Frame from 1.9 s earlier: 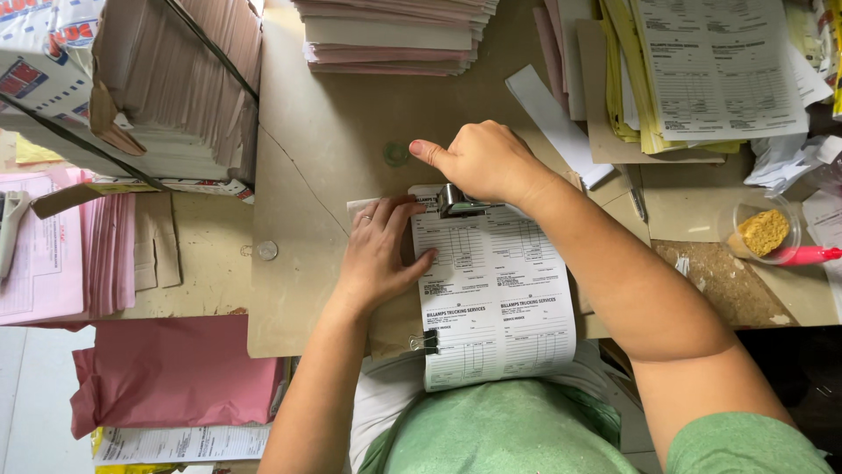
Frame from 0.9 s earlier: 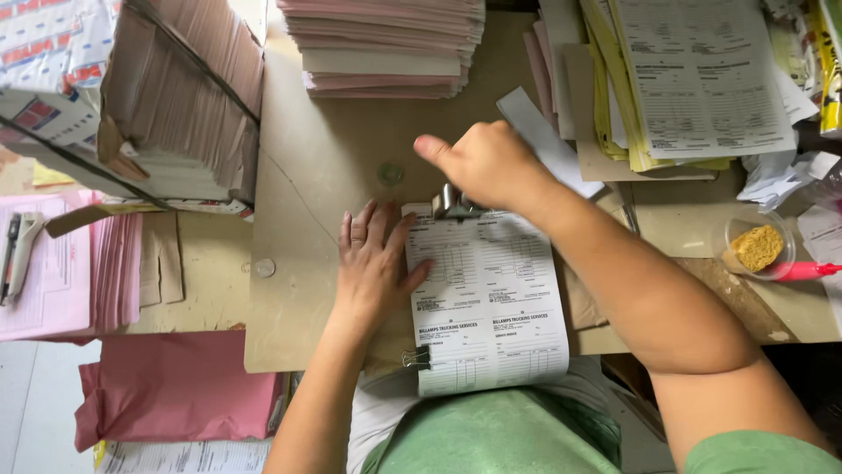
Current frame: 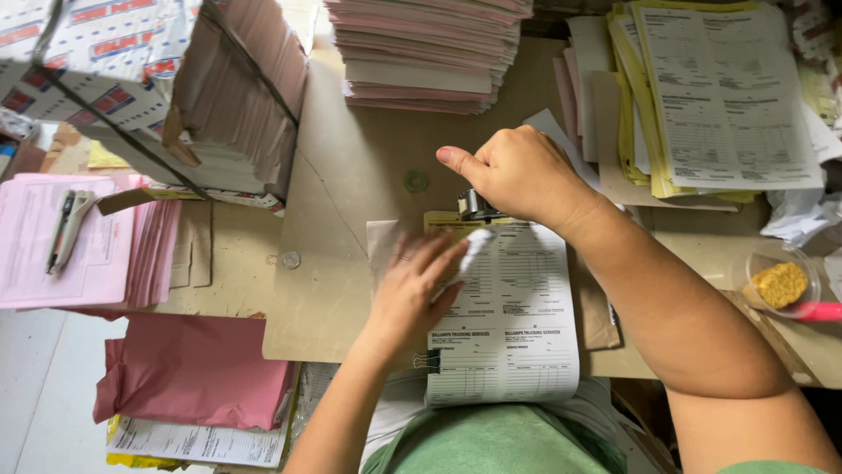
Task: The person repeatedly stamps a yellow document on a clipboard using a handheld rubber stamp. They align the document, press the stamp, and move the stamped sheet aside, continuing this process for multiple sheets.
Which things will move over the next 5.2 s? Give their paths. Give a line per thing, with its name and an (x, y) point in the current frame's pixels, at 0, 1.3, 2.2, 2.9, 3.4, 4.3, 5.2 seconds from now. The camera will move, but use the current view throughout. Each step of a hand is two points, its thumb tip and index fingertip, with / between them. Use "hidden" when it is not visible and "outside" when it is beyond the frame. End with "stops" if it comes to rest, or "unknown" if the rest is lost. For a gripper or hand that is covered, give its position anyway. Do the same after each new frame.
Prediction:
metal handheld stamp: (482, 205) hidden hidden (476, 229) (472, 229) stops
left hand: (460, 288)/(470, 243) (481, 321)/(492, 286) (467, 322)/(485, 282) (480, 326)/(484, 314) (453, 289)/(426, 247) (453, 288)/(427, 230) (479, 352)/(487, 332)
right hand: (445, 154)/(505, 197) (420, 220)/(454, 245) (410, 217)/(451, 238) (436, 177)/(468, 220) (442, 177)/(470, 222) (448, 193)/(465, 222) (439, 180)/(491, 199)

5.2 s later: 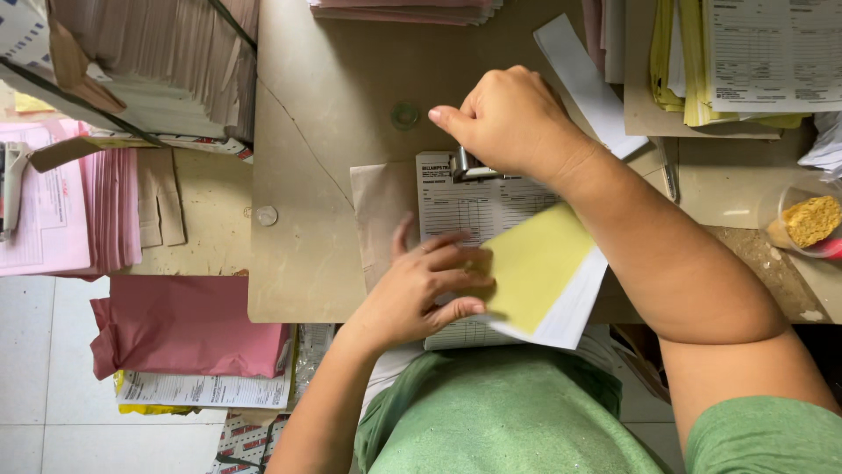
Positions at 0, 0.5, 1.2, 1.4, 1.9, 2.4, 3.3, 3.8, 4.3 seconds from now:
left hand: (486, 314)/(494, 287) (474, 264)/(421, 185) (475, 262)/(420, 181) (471, 282)/(434, 206) (491, 279)/(492, 273) (476, 254)/(420, 189) (487, 268)/(483, 263) (479, 264)/(422, 191) (481, 259)/(423, 192)
right hand: (435, 109)/(500, 132) (440, 117)/(500, 142) (439, 120)/(496, 147) (453, 131)/(483, 165) (454, 125)/(481, 166) (435, 115)/(497, 141) (436, 117)/(497, 143) (447, 124)/(472, 164) (443, 120)/(478, 163)

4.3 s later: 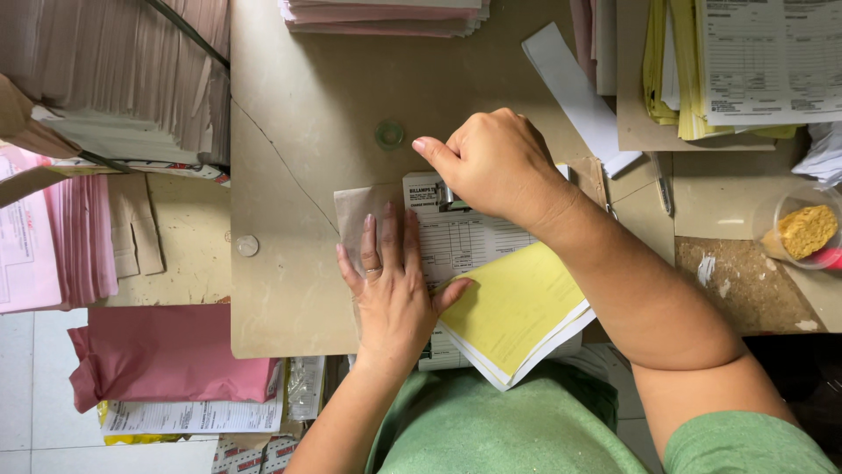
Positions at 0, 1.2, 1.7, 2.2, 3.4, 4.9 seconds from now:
left hand: (472, 283)/(409, 216) (465, 269)/(415, 223) (462, 268)/(414, 211) (479, 313)/(482, 307) (487, 309)/(483, 305) (479, 280)/(423, 222)
right hand: (427, 146)/(464, 189) (423, 139)/(490, 166) (424, 138)/(492, 165) (424, 139)/(493, 162) (427, 134)/(496, 166) (416, 142)/(481, 179)

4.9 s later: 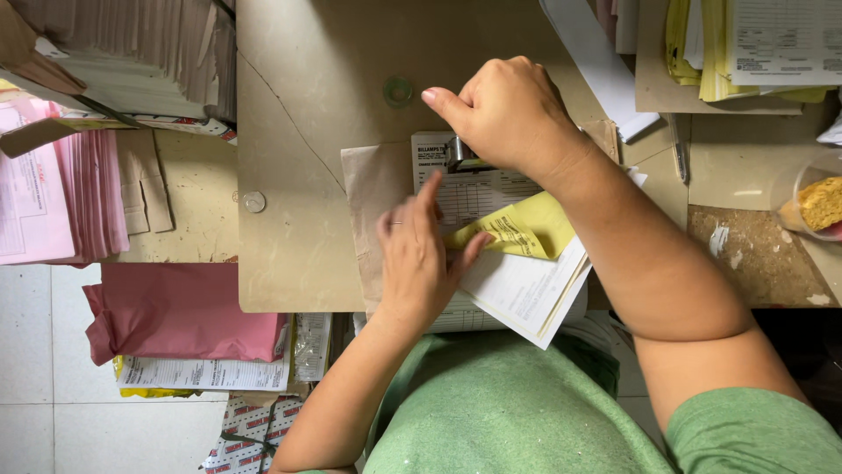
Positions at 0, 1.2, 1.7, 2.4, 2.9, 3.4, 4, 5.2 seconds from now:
left hand: (489, 237)/(434, 175) (486, 237)/(420, 172) (483, 236)/(428, 176) (480, 239)/(476, 227) (483, 236)/(422, 168) (505, 292)/(502, 270) (487, 239)/(421, 169) (477, 231)/(424, 174)
right hand: (430, 91)/(495, 130) (438, 89)/(505, 121) (441, 90)/(500, 124) (432, 87)/(505, 120) (436, 102)/(487, 135) (432, 74)/(510, 107) (437, 86)/(504, 124) (436, 79)/(508, 119)

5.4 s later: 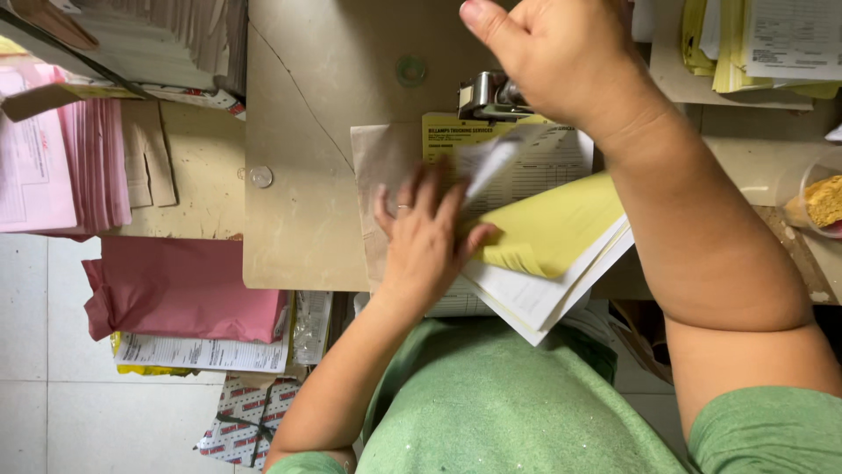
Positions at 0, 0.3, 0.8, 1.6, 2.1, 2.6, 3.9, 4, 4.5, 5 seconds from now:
metal handheld stamp: (492, 97) (477, 135) (475, 136) (480, 135) (484, 111) (478, 137) (477, 135) (476, 135) (475, 136) (481, 118)
left hand: (496, 229)/(466, 179) (493, 242)/(485, 232) (489, 224)/(424, 152) (479, 225)/(469, 204) (481, 218)/(436, 159) (485, 243)/(493, 217) (475, 230)/(473, 222) (473, 218)/(458, 209) (494, 228)/(425, 150) (527, 266)/(521, 214)
right hand: (470, 6)/(533, 77) (438, 66)/(510, 99) (439, 73)/(509, 107) (443, 70)/(511, 102) (457, 35)/(532, 85) (441, 68)/(508, 100) (439, 69)/(506, 100) (441, 68)/(504, 112) (447, 71)/(513, 108) (451, 39)/(522, 91)

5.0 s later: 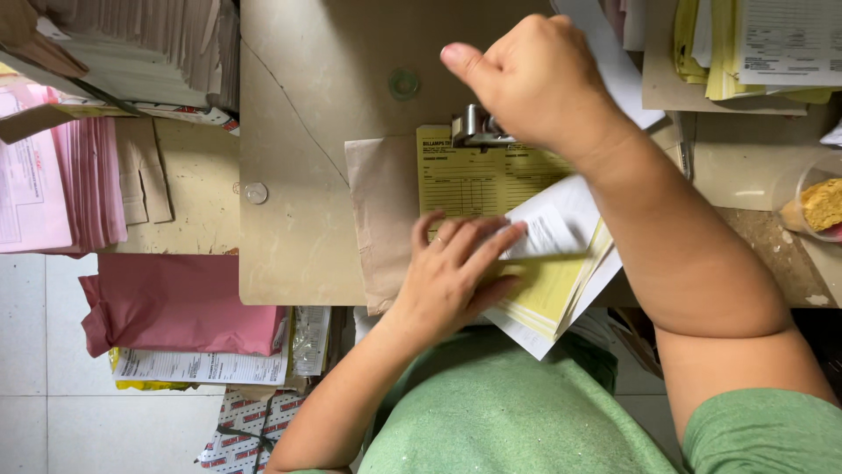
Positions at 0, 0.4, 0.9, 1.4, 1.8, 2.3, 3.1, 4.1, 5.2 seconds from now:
metal handheld stamp: (480, 128) (476, 146) (472, 148) (478, 135) (475, 144) (488, 116) (472, 149) stops
left hand: (527, 276)/(521, 224) (496, 243)/(485, 212) (495, 229)/(425, 160) (520, 282)/(507, 251) (490, 225)/(443, 192) (494, 238)/(474, 193) (484, 220)/(423, 155) (498, 224)/(424, 152) (487, 226)/(420, 157)
right hand: (449, 49)/(521, 101) (440, 78)/(511, 109) (446, 84)/(501, 117) (444, 63)/(516, 107) (442, 75)/(509, 113) (466, 31)/(547, 89) (441, 86)/(495, 121) (442, 79)/(515, 108) (437, 77)/(509, 112)

